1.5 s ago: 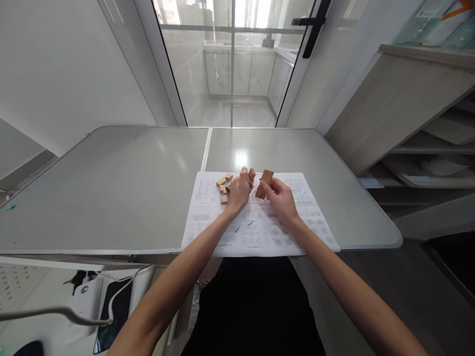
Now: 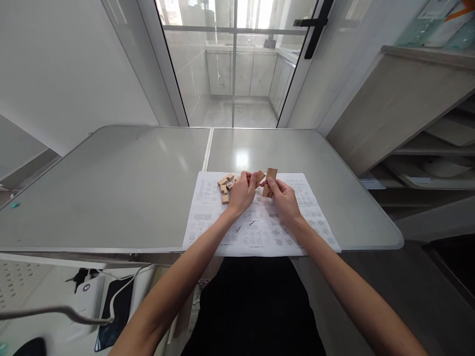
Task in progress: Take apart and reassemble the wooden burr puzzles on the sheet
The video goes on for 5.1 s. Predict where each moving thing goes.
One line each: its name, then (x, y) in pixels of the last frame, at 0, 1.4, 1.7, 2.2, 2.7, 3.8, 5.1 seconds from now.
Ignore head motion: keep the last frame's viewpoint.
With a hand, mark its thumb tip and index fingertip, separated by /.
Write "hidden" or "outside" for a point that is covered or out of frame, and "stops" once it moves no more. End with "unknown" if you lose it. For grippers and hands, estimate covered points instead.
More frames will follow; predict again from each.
flat brown slotted wooden slat: (270, 182) (276, 180) (284, 177) (287, 175) (285, 176) (268, 190) (265, 181)
flat brown notched wooden slat: (260, 178) (265, 182) (269, 184) (269, 174) (266, 174) (271, 182) (264, 171)
left hand: (256, 172)/(255, 181) (268, 182)/(262, 186) (270, 187)/(263, 187) (267, 178)/(266, 185) (265, 175)/(263, 182) (265, 183)/(271, 179) (259, 178)/(265, 172)
right hand: (270, 177)/(263, 186) (274, 177)/(268, 184) (283, 174)/(276, 179) (287, 172)/(279, 178) (284, 173)/(279, 183) (259, 184)/(265, 197) (264, 182)/(261, 190)

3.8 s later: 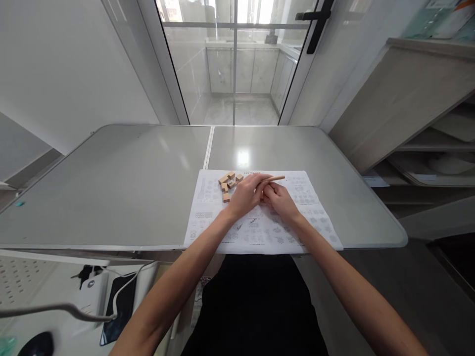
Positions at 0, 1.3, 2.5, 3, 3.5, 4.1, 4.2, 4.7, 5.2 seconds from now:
flat brown slotted wooden slat: (269, 188) (266, 178) (265, 182) (266, 183) (266, 183) (261, 174) (263, 175) stops
flat brown notched wooden slat: (272, 179) (265, 169) (266, 172) (266, 172) (268, 172) (269, 174) (269, 175) stops
left hand: (266, 180)/(272, 177) (260, 176)/(266, 170) (260, 182)/(271, 168) (259, 183)/(272, 170) (259, 184)/(268, 170) (262, 183)/(271, 173) (262, 183)/(271, 174) (264, 182)/(263, 181) (265, 185)/(263, 186)

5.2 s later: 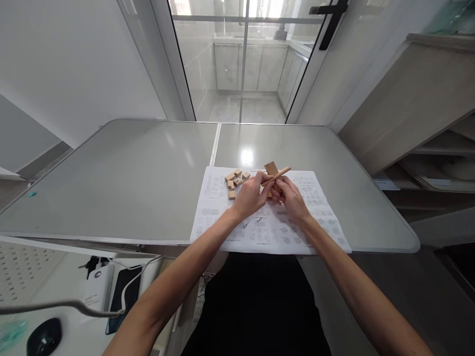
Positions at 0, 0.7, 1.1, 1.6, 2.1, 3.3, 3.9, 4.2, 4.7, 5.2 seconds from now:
flat brown slotted wooden slat: (274, 175) (274, 174) (277, 176) (259, 171) (259, 174) hidden (263, 196) (266, 194) (266, 188) (269, 185)
flat brown notched wooden slat: (277, 176) (278, 177) (282, 183) (264, 171) (262, 169) hidden (264, 188) (265, 190) (268, 183) (274, 177)
flat brown wooden slat with cutout: (269, 195) (269, 195) (269, 195) (269, 195) (266, 194) (284, 180) (273, 188) (272, 184) (273, 182) (273, 178)
left hand: (273, 184)/(270, 184) (277, 186)/(274, 181) (283, 191)/(275, 165) (272, 173)/(268, 177) (260, 162)/(261, 184) unknown
right hand: (275, 177)/(277, 188) (281, 172)/(277, 182) (284, 171)/(275, 185) (276, 177)/(274, 185) (257, 196)/(259, 190) (285, 175)/(276, 183) (277, 188)/(268, 184) (280, 180)/(271, 176) (278, 178)/(276, 181) (278, 176)/(274, 179)

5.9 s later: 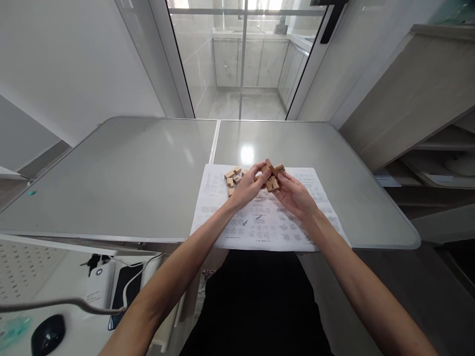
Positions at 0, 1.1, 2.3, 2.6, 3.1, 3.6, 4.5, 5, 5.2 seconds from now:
left hand: (271, 171)/(273, 162) (287, 194)/(283, 169) (287, 193)/(280, 169) (284, 186)/(274, 169) (275, 179)/(278, 176) (277, 177)/(275, 179) (273, 174)/(268, 183) stops
right hand: (277, 174)/(272, 171) (273, 176)/(270, 175) (278, 175)/(276, 175) (283, 171)/(282, 170) (277, 175)/(281, 171) (279, 175)/(284, 174) (277, 177)/(279, 176) stops

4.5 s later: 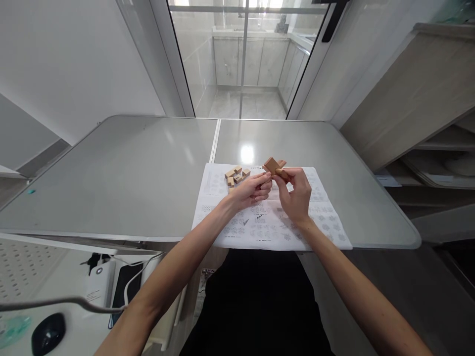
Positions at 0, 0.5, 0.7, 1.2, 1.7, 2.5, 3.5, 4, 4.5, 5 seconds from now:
flat brown slotted wooden slat: (276, 172) (274, 171) (273, 172) (272, 172) (272, 172) (272, 171) (269, 171) (268, 172) (265, 175) (269, 176)
flat brown notched wooden slat: (279, 166) (277, 166) (276, 167) (275, 167) (276, 168) (276, 168) (270, 167) (270, 169) (265, 174) (269, 176)
flat brown wooden slat with cutout: (276, 169) (272, 169) (272, 170) (271, 170) (272, 170) (273, 168) (267, 167) (267, 169) (263, 171) (269, 175)
left hand: (273, 173)/(268, 182) (272, 173)/(267, 181) (272, 174)/(267, 181) (272, 176)/(267, 184) (270, 170)/(265, 176) (270, 172)/(263, 183) (265, 168)/(261, 182) (253, 162)/(263, 185) (244, 161)/(260, 172) (256, 165)/(262, 176)
right hand: (277, 176)/(279, 175) (274, 178)/(277, 177) (272, 179)/(277, 176) (274, 179)/(276, 175) (272, 179)/(277, 180) (273, 176)/(278, 174) (276, 175)/(277, 177) (273, 177)/(273, 179) (268, 181)/(265, 181) (263, 185)/(261, 177)

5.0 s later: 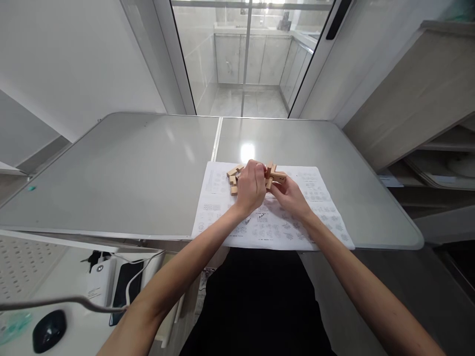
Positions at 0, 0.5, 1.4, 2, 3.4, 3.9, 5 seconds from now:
flat brown slotted wooden slat: (272, 175) (275, 171) (283, 178) (282, 187) (280, 185) (290, 180) (304, 169)
flat brown notched wooden slat: (272, 175) (275, 171) (283, 180) (281, 186) (278, 185) (289, 180) (304, 169)
flat brown wooden slat with cutout: (272, 174) (275, 171) (284, 178) (283, 188) (281, 185) (292, 179) (304, 169)
left hand: (259, 164)/(265, 174) (270, 169)/(276, 174) (283, 177)/(277, 180) (286, 184)/(279, 182) (296, 198)/(292, 178) (287, 183)/(288, 178) (263, 178)/(265, 171)
right hand: (266, 184)/(264, 175) (273, 179)/(267, 170) (287, 169)/(277, 170) (284, 180)/(284, 189) (284, 179)/(284, 182) (294, 169)/(290, 175) (313, 163)/(312, 167)

